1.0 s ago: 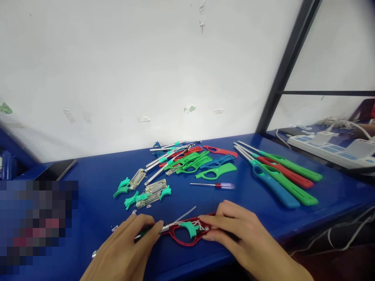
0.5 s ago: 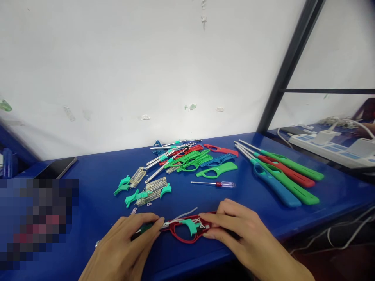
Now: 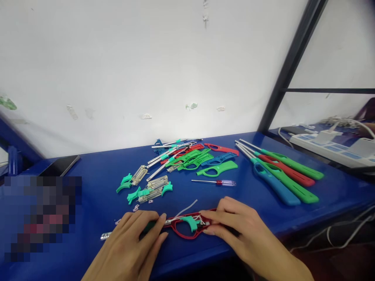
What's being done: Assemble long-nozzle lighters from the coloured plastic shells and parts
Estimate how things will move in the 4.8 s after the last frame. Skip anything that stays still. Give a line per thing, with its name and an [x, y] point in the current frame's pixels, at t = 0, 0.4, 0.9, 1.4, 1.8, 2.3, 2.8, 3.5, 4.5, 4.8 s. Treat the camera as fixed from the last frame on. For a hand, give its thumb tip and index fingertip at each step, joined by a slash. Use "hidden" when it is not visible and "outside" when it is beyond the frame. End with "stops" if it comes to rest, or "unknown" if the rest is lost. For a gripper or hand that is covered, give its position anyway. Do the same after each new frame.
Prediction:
left hand: [158, 235]/[170, 219] [165, 224]/[173, 221] [163, 223]/[171, 218] [164, 223]/[171, 223] [165, 223]/[173, 221] [163, 223]/[174, 220] [165, 224]/[174, 220] [163, 226]/[171, 214] [149, 224]/[128, 185] [133, 216]/[132, 187]
right hand: [206, 227]/[196, 218] [205, 227]/[197, 213] [193, 205]/[188, 207] [203, 209]/[192, 217] [204, 204]/[191, 213] [205, 210]/[195, 216] [204, 214]/[195, 220] [214, 197]/[202, 198] [178, 167]/[174, 142] [175, 171]/[173, 148]

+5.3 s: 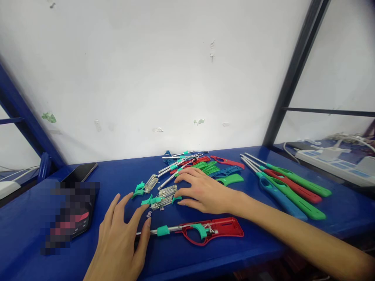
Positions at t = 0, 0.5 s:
left hand: [145, 220]/[148, 206] [146, 221]/[151, 215]

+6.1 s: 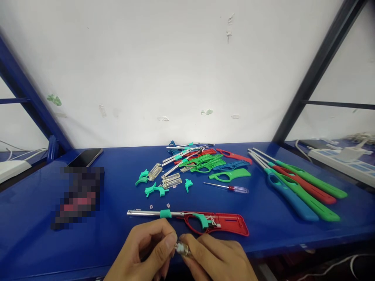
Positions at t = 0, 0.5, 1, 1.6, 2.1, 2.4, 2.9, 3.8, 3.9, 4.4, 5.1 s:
clear gas tank: [183, 249] [219, 217] [249, 191] [226, 216] [227, 216] [227, 216] [227, 209] [226, 206] stops

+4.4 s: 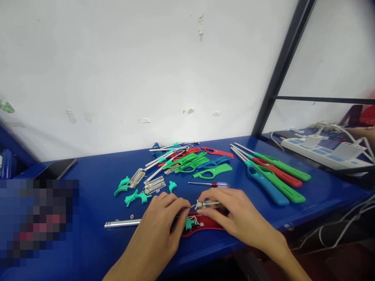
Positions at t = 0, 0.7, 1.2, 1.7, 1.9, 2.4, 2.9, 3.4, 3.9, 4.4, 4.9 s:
clear gas tank: [208, 205] [207, 206] [206, 207] [205, 208] [205, 208] [205, 208] [205, 208] [206, 210] [208, 213] stops
left hand: [185, 208]/[193, 212] [185, 209]/[192, 215] [185, 211]/[193, 218] [186, 211]/[193, 219] [186, 210]/[193, 218] [187, 210]/[194, 219] [186, 211]/[194, 218] [194, 225]/[198, 211] [194, 225]/[199, 215] [195, 225]/[198, 217] [194, 225]/[198, 222]
right hand: [200, 210]/[200, 206] [199, 213]/[199, 208] [200, 214]/[198, 208] [199, 215]/[198, 210] [199, 214]/[197, 210] [198, 215]/[196, 211] [198, 214]/[196, 211] [200, 211]/[194, 210] [204, 215]/[197, 212] [205, 218]/[194, 215] [207, 218]/[194, 214]

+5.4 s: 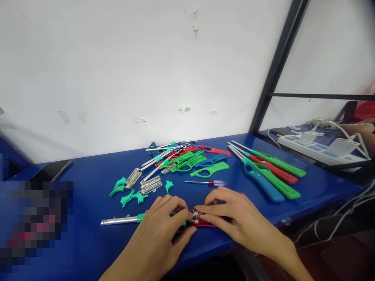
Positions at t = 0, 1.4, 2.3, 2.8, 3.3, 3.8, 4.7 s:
red cover half-shell: [214, 150] [214, 150] [214, 150] [213, 150] [216, 150] [168, 199] [178, 212]
left hand: [190, 223]/[195, 224] [138, 197]/[141, 191] [132, 198]/[138, 196] [134, 199]/[138, 195] [134, 198]/[139, 194] [156, 212]/[167, 186] [156, 208]/[170, 211]
right hand: [203, 217]/[191, 212] [217, 174]/[207, 171] [209, 150]/[208, 145] [212, 153]/[211, 150] [213, 152]/[214, 148] [202, 178]/[192, 177] [199, 209]/[194, 202]

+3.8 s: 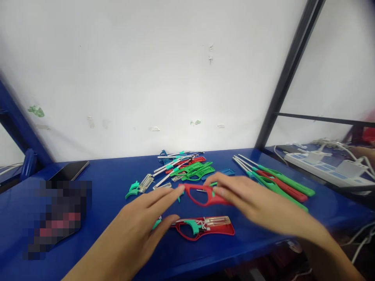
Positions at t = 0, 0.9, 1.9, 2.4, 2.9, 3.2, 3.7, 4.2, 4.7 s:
red lighter body with metal nozzle and green trigger: [192, 226] [191, 227] [193, 228] [193, 229] [194, 226] [193, 222] [194, 221] [196, 220] [198, 224]
red cover half-shell: [206, 195] [205, 211] [205, 224] [206, 224] [207, 222] [208, 220] [208, 221] [211, 220] [213, 224]
left hand: [175, 214]/[184, 191] [173, 211]/[184, 216] [173, 220]/[176, 232] [170, 219]/[173, 233] [168, 218]/[176, 230] [168, 219]/[177, 225] [168, 221]/[178, 204] [169, 212]/[181, 208] [175, 221]/[178, 235]
right hand: [216, 186]/[206, 184] [212, 216]/[206, 210] [205, 231]/[199, 216] [207, 224]/[198, 216] [207, 222]/[201, 210] [208, 224]/[208, 219] [212, 223]/[207, 223] [215, 222]/[211, 220] [217, 226]/[211, 221]

